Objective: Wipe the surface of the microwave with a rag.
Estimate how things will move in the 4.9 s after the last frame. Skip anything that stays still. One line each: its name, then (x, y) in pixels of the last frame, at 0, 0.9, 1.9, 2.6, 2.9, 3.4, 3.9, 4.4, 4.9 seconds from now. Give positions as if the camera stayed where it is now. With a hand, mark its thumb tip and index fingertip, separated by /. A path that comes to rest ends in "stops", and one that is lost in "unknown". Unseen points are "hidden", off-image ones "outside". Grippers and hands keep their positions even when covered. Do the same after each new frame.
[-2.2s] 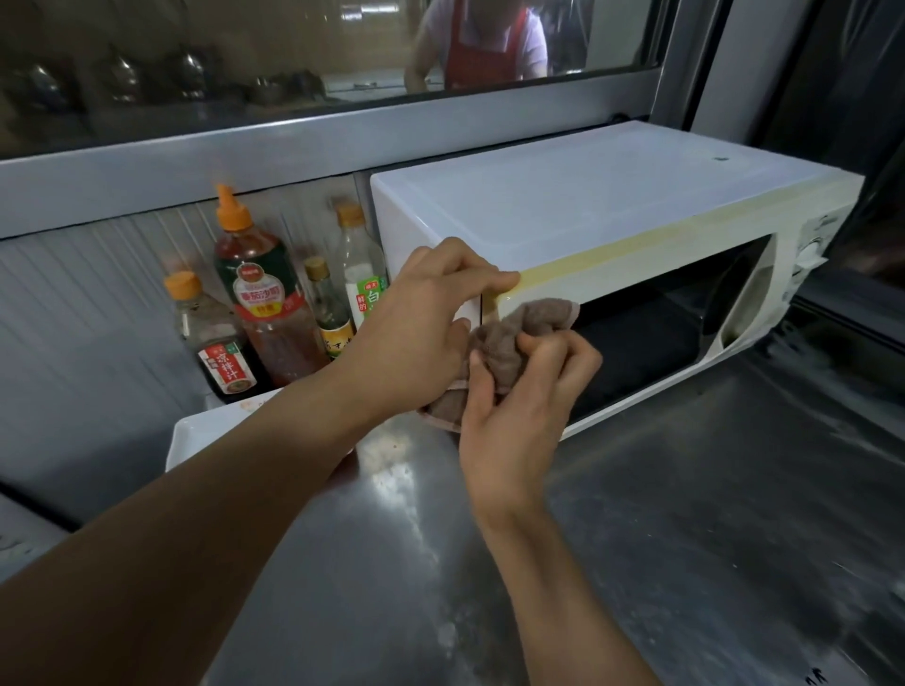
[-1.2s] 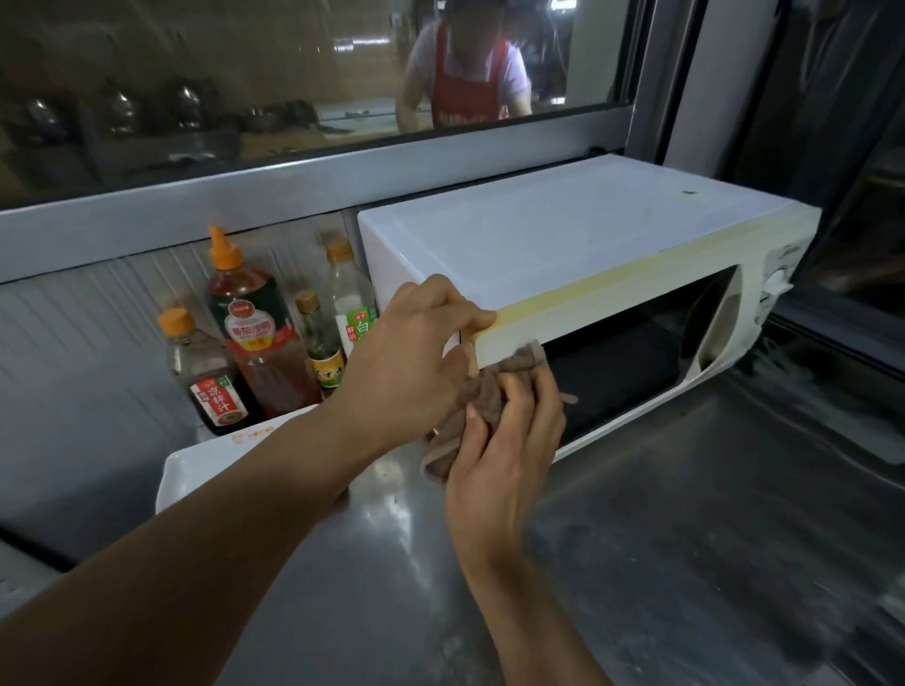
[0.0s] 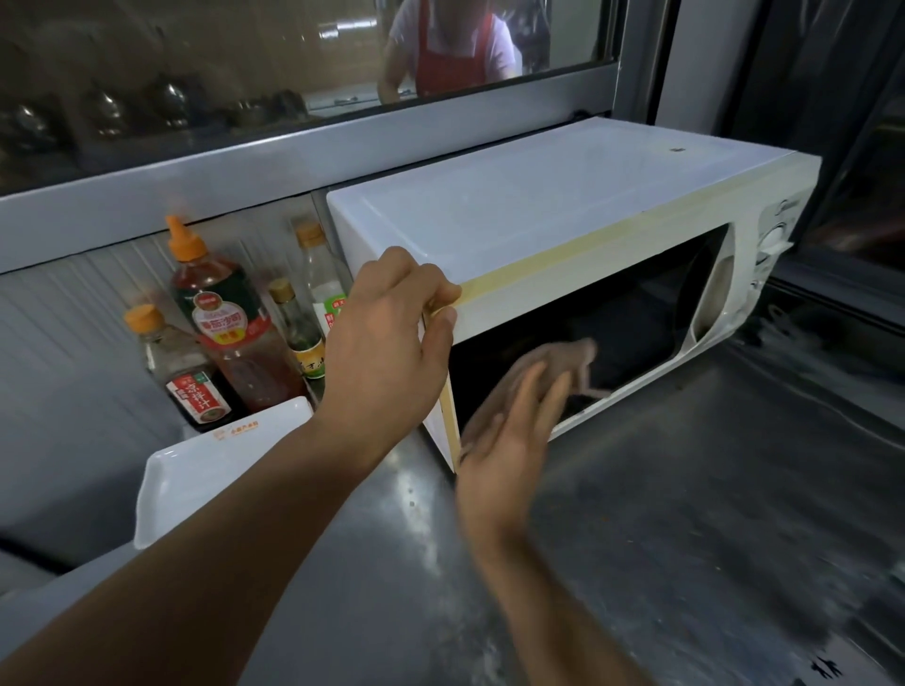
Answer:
brown cloth rag: (534, 373) (524, 417) (629, 371) (678, 276) (679, 271) (655, 321) (633, 370) (607, 307) (575, 315)
left hand: (442, 305)/(448, 294) (445, 299)/(449, 293) (581, 243)/(597, 210) (584, 244)/(591, 231) (584, 245)/(594, 231) (573, 246)/(591, 229) (582, 244)/(592, 229) (547, 254)/(563, 225) (499, 276)/(494, 262)
right hand: (503, 414)/(541, 360) (503, 439)/(539, 389) (617, 385)/(656, 351) (685, 291)/(714, 239) (673, 287)/(716, 231) (643, 323)/(681, 286) (610, 387)/(657, 348) (607, 316)/(632, 289) (564, 316)/(605, 285)

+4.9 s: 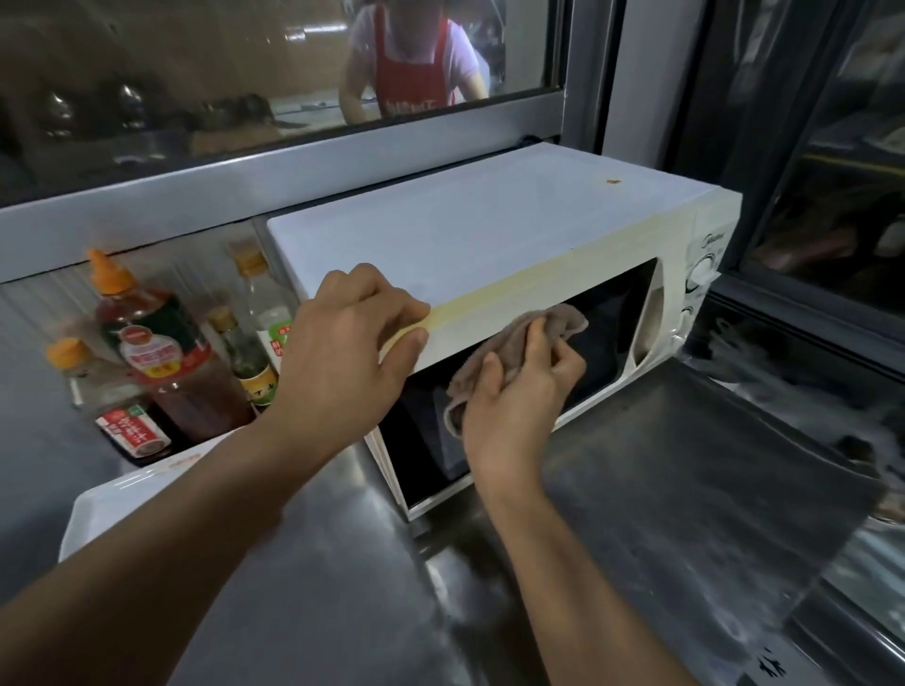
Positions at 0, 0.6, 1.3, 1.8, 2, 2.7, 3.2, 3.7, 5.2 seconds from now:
brown cloth rag: (509, 351) (508, 369) (589, 393) (558, 423) (597, 399) (464, 481) (394, 556) (425, 533) (312, 308)
left hand: (420, 323)/(421, 304) (419, 323)/(421, 303) (417, 322)/(419, 301) (415, 323)/(417, 302) (415, 323)/(417, 302) (362, 360)/(386, 331) (340, 397)/(378, 327) (196, 459)/(212, 349) (152, 406)/(191, 331)
right hand: (497, 353)/(538, 321) (492, 379)/(535, 339) (585, 399)/(606, 381) (551, 423)/(591, 390) (593, 400)/(621, 374) (451, 493)/(489, 454) (396, 553)/(406, 509) (427, 532)/(430, 456) (340, 390)/(321, 323)

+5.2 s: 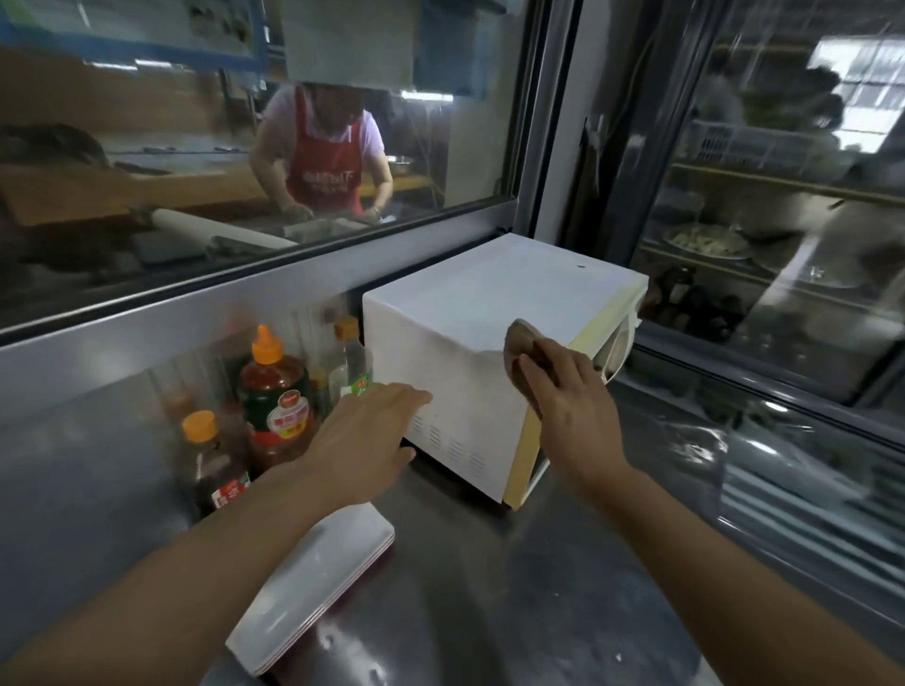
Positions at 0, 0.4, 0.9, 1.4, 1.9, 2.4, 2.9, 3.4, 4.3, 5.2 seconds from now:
brown cloth rag: (520, 356) (514, 360) (514, 357) (475, 365) (437, 387) (428, 351) (434, 353) (440, 349) (399, 358) (385, 346)
left hand: (419, 439)/(432, 381) (426, 380)/(442, 326) (404, 360)/(431, 310) (386, 343)/(416, 299) (370, 335)/(404, 296) (368, 334)/(403, 296) (371, 350)/(402, 304) (357, 335)/(390, 293) (352, 324)/(392, 291) (351, 337)/(381, 306)
right hand: (554, 403)/(533, 365) (536, 401)/(512, 363) (512, 403)/(494, 360) (485, 407)/(462, 366) (451, 411)/(429, 377) (442, 374)/(427, 340) (458, 375)/(437, 333) (450, 383)/(432, 347) (415, 396)/(392, 365) (394, 390)/(371, 356)

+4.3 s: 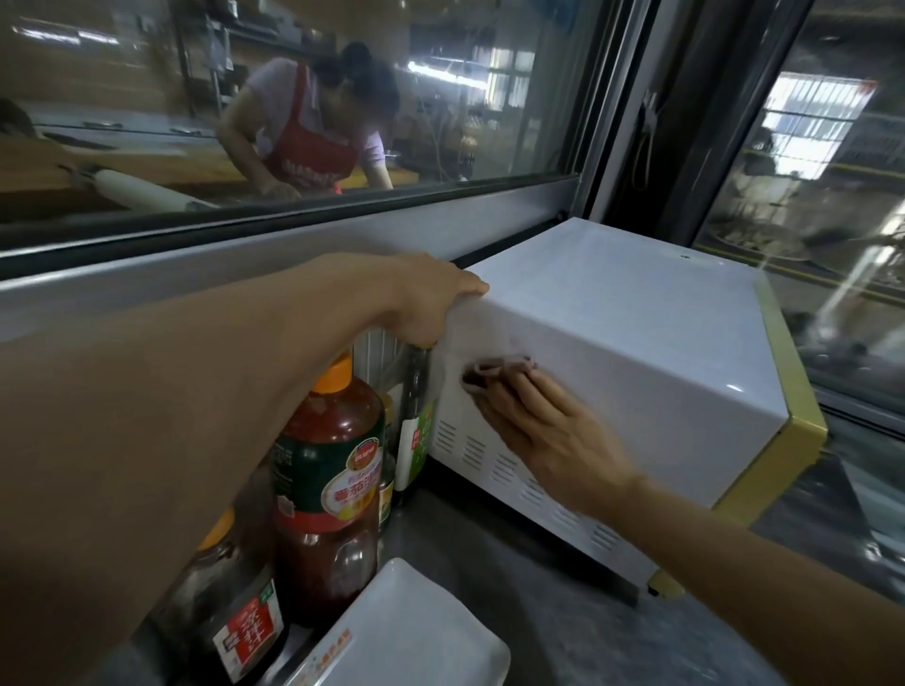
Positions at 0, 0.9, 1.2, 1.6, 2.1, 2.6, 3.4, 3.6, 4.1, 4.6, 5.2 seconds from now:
brown cloth rag: (495, 376) (467, 357) (494, 372) (485, 445) (540, 483) (616, 474) (671, 532) (749, 457) (675, 512) (579, 493) (536, 464)
left hand: (432, 323)/(487, 275) (432, 343)/(471, 298) (437, 379)/(491, 285) (440, 378)/(496, 278) (484, 397)/(543, 298) (539, 425)/(606, 322) (535, 426)/(599, 322) (512, 416)/(580, 315) (476, 390)/(532, 291) (470, 389)/(531, 298) (462, 383)/(534, 293)
right hand: (523, 433)/(485, 387) (480, 423)/(447, 372) (514, 425)/(480, 375) (512, 493)/(479, 458) (583, 549)/(556, 518) (664, 566)/(614, 507) (716, 563)/(665, 519) (739, 505)/(730, 453) (703, 563)/(662, 504) (615, 560)/(578, 506) (567, 528)/(530, 475)

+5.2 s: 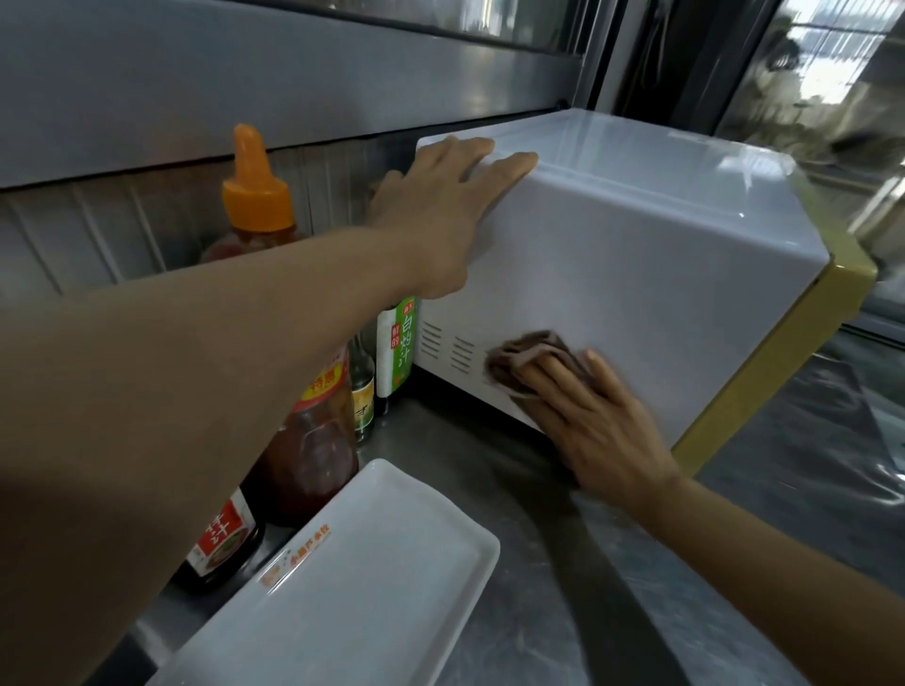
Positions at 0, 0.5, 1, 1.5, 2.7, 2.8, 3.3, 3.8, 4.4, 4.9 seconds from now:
brown cloth rag: (529, 362) (479, 366) (440, 351) (442, 350) (597, 454) (611, 462) (753, 486) (806, 303) (680, 441) (753, 337)
left hand: (443, 264)/(524, 146) (446, 267)/(526, 147) (452, 274)/(525, 147) (458, 286)/(525, 149) (546, 316)/(618, 181) (546, 315)/(618, 179) (559, 318)/(623, 178) (619, 334)/(705, 194) (615, 342)/(701, 207) (612, 340)/(704, 205)
right hand: (562, 427)/(523, 373) (502, 417)/(467, 384) (461, 402)/(428, 376) (455, 403)/(417, 371) (644, 532)/(595, 480) (671, 549)/(619, 495) (757, 560)/(744, 488) (814, 321)/(856, 272) (696, 447)/(712, 438) (788, 329)/(822, 310)

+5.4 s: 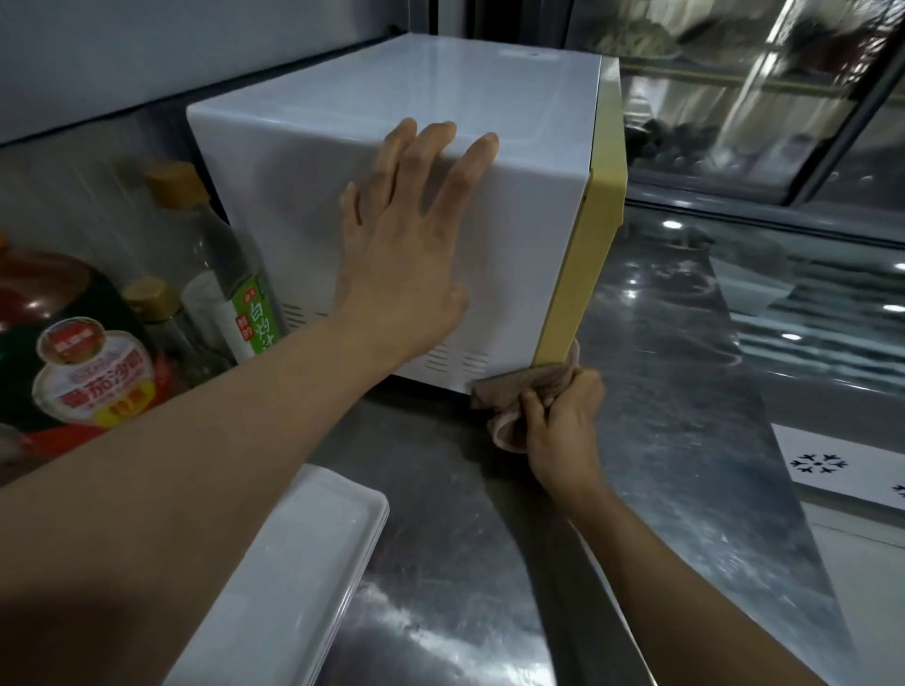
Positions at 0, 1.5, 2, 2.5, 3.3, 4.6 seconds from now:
brown cloth rag: (520, 396) (716, 372) hidden hidden outside outside
left hand: (449, 280)/(480, 137) (541, 441)/(508, 240) unknown
right hand: (531, 391)/(550, 376) (719, 347)/(724, 305) unknown

